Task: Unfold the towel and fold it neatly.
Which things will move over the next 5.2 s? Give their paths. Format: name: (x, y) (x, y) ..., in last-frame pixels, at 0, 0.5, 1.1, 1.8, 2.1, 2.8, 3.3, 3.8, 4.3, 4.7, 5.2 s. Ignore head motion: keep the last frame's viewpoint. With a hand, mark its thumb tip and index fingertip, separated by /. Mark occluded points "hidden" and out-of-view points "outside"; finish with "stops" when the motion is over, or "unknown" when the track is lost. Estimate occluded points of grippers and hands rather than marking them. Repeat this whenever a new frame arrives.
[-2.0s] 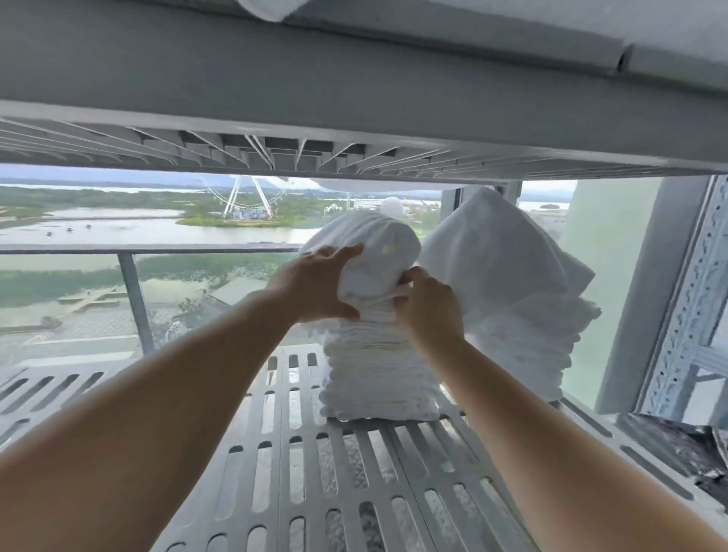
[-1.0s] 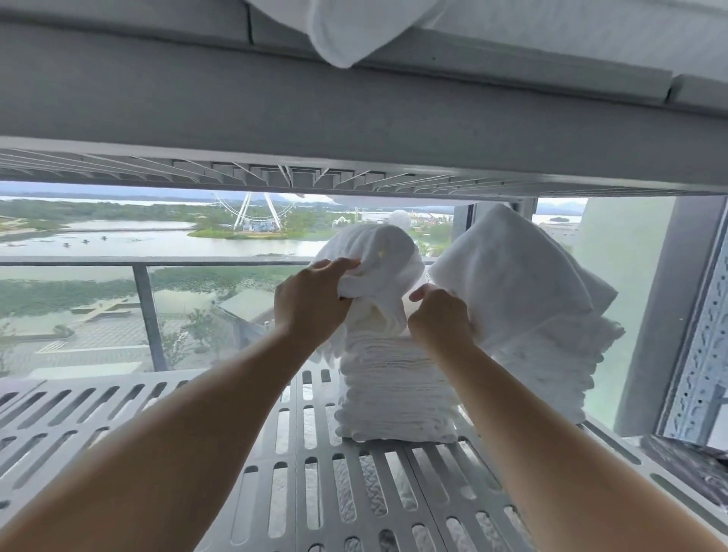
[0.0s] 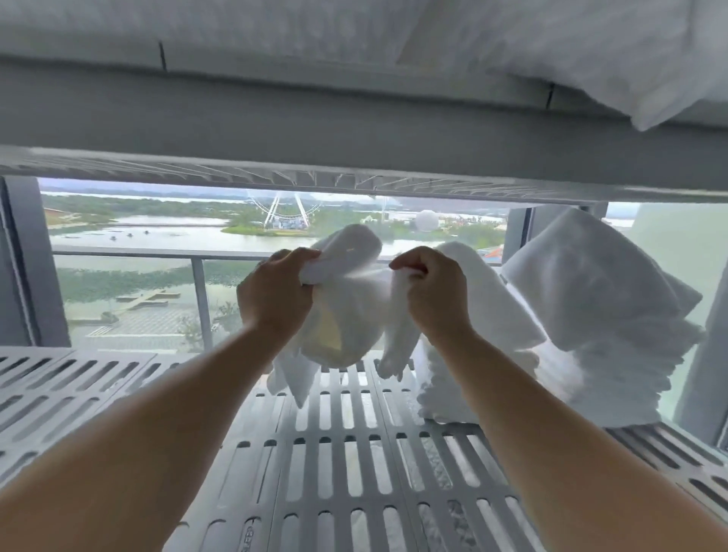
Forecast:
white towel: (324, 279) (312, 314) (287, 306) (218, 308) (151, 368) (181, 412) (121, 380) stops
white towel with yellow stain: (347, 321) (343, 385) (327, 405) (209, 383) (178, 439) (179, 487) (227, 430) stops
white towel: (483, 296) (483, 296) (483, 296) (483, 296) (483, 296) (483, 296) (483, 296) (466, 319) (452, 332) (451, 323) (386, 330)
left hand: (305, 278)/(314, 250) (292, 326)/(304, 295) (275, 319)/(284, 287) (160, 307)/(176, 281) (75, 371)/(91, 347) (200, 334)/(200, 314) (312, 329)/(302, 316) (415, 336)/(385, 323) (416, 306)/(394, 295) (397, 306)/(384, 287) (310, 286)/(314, 280)
right hand: (423, 280)/(390, 267) (489, 314)/(462, 299) (378, 365)/(373, 343) (293, 340)/(279, 329) (247, 371)/(226, 373) (225, 388)/(215, 382) (365, 357)/(353, 350) (451, 318)/(481, 320) (456, 302)/(473, 309) (449, 293)/(450, 274) (376, 287)/(382, 257)

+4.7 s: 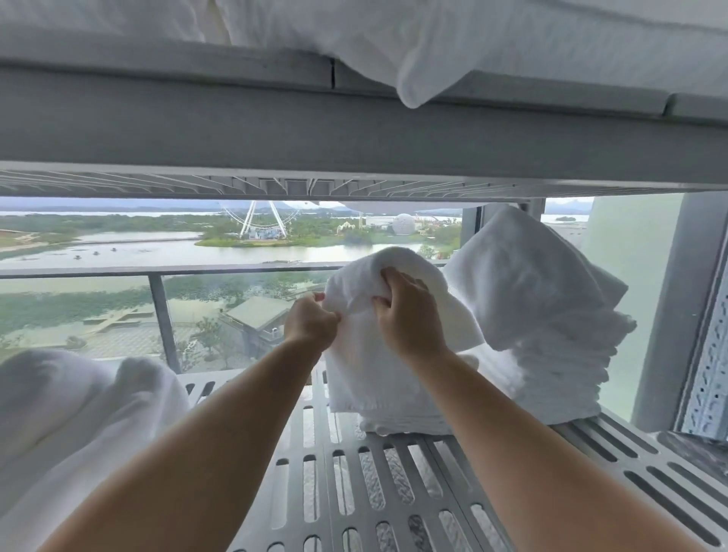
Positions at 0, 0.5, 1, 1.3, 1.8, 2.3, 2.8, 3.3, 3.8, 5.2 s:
white towel: (387, 330) (303, 336) (249, 477) (287, 472) (276, 419) stops
loosely folded white towel: (518, 275) (518, 275) (518, 275) (518, 275) (518, 275) (518, 275) (528, 271) (524, 272) (528, 255) (512, 329)
left hand: (334, 315)/(322, 296) (218, 302)/(227, 295) (215, 403)/(209, 424) (263, 403)/(269, 411) (384, 354)/(388, 354) (491, 300)/(463, 293) (504, 258)/(508, 278) (519, 253)/(500, 258) (515, 230)/(499, 224) (495, 294)/(478, 286)
right hand: (378, 299)/(380, 280) (276, 300)/(286, 267) (273, 410)/(284, 404) (326, 446)/(323, 448) (460, 388)/(458, 390) (607, 281)/(604, 280) (555, 261)/(576, 277) (562, 259)/(559, 271) (570, 233)/(556, 244) (611, 281)/(593, 334)

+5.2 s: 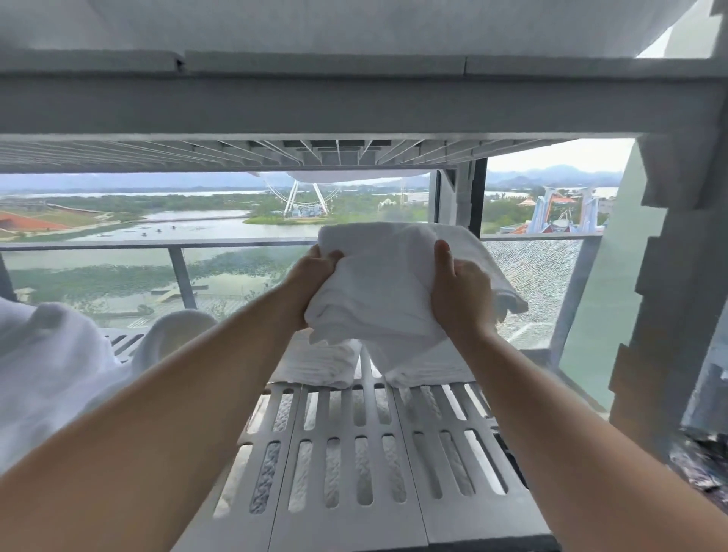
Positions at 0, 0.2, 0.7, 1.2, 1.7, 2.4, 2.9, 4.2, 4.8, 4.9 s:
loosely folded white towel: (375, 290) (354, 315) (313, 421) (343, 438) stops
small white towel: (483, 267) (483, 267) (483, 267) (483, 267) (483, 267) (436, 266) (423, 378) (423, 472) hidden hidden
left hand: (344, 255)/(342, 249) (307, 275)/(314, 269) (224, 344)/(218, 346) (296, 346)/(304, 343) (395, 285)/(378, 298) (422, 252)/(420, 258) (408, 364)/(404, 384) (85, 481)/(110, 466) outside outside
right hand: (445, 242)/(435, 295) (414, 258)/(408, 305) (364, 386)/(376, 419) (407, 335)/(412, 343) (472, 316)/(467, 285) (482, 244)/(477, 226) (461, 361)/(465, 350) (148, 431)/(164, 463) outside outside

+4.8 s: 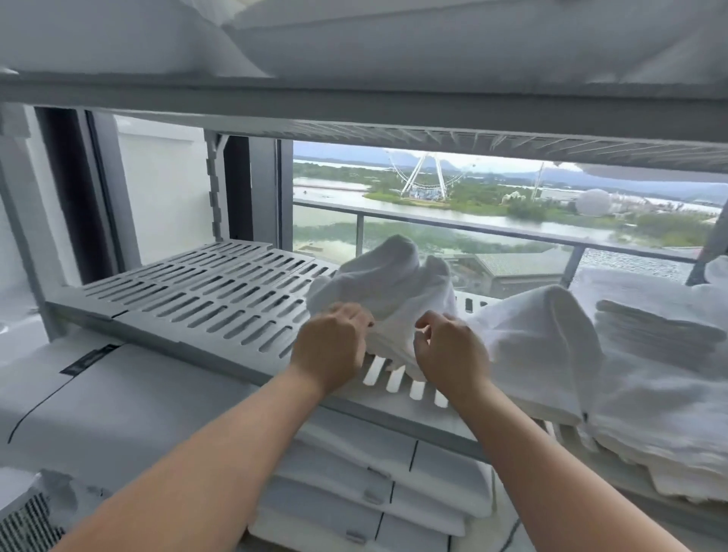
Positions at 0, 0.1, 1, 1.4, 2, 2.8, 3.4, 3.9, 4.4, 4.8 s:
white towel: (364, 285) (364, 285) (359, 286) (312, 276) (293, 310) (260, 296) (275, 308) (233, 294) (241, 299) (246, 300)
left hand: (355, 332)/(369, 323) (332, 315)/(341, 307) (342, 282)/(343, 285) (289, 233)/(291, 239) (248, 249)/(242, 232) (210, 257)/(211, 243) (241, 273)/(238, 285) (235, 272)/(247, 276) (222, 266)/(226, 268) (221, 272)/(232, 274)
right hand: (421, 331)/(420, 324) (405, 315)/(407, 300) (386, 254)/(393, 249) (344, 232)/(347, 237) (296, 277)/(314, 289) (273, 274)/(286, 267) (298, 292)/(310, 294) (219, 295)/(216, 318) (309, 289)/(307, 283) (324, 290)/(325, 290)

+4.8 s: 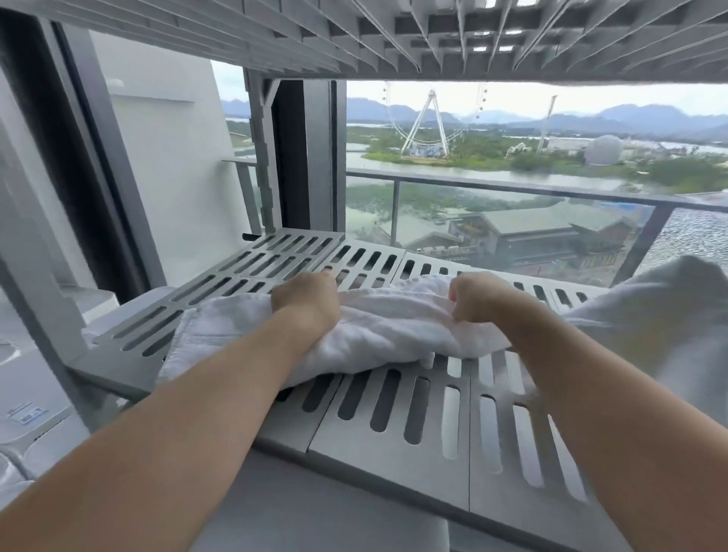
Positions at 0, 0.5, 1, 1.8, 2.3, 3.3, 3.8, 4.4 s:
white towel: (347, 330) (342, 335) (356, 313) (334, 327) (340, 329) (373, 267) (354, 296) (342, 319)
left hand: (314, 295)/(327, 295) (358, 286)/(337, 285) (358, 259)/(345, 266) (359, 282)/(335, 279) (321, 325)/(318, 310) (341, 280)/(347, 281) (312, 325)/(319, 327) (359, 380)/(361, 374)
right hand: (466, 312)/(459, 308) (437, 283)/(419, 279) (455, 288)/(454, 287) (425, 286)/(435, 300) (414, 298)/(416, 295) (449, 318)/(445, 322) (470, 375)/(456, 369) (487, 416)/(464, 407)

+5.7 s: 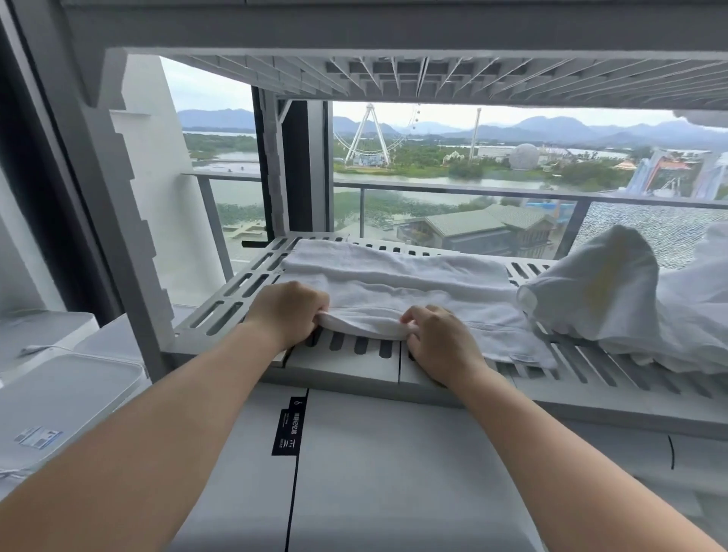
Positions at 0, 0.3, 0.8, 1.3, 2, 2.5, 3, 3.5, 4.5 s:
white towel: (404, 298) (403, 311) (390, 311) (383, 325) (390, 309) (394, 279) (376, 291) stops
left hand: (306, 308)/(316, 313) (313, 326)/(309, 334) (397, 363)/(386, 337) (337, 375)/(360, 358) (278, 302)/(302, 303) (326, 236)/(340, 233) (331, 257)/(337, 266) (429, 291)/(419, 274) (432, 289)/(420, 277)
right hand: (416, 333)/(403, 322) (405, 351)/(399, 341) (441, 370)/(432, 337) (502, 394)/(475, 375) (508, 329)/(493, 314) (495, 255)/(485, 254) (457, 275)/(459, 282) (465, 271)/(495, 284) (472, 280)/(473, 285)

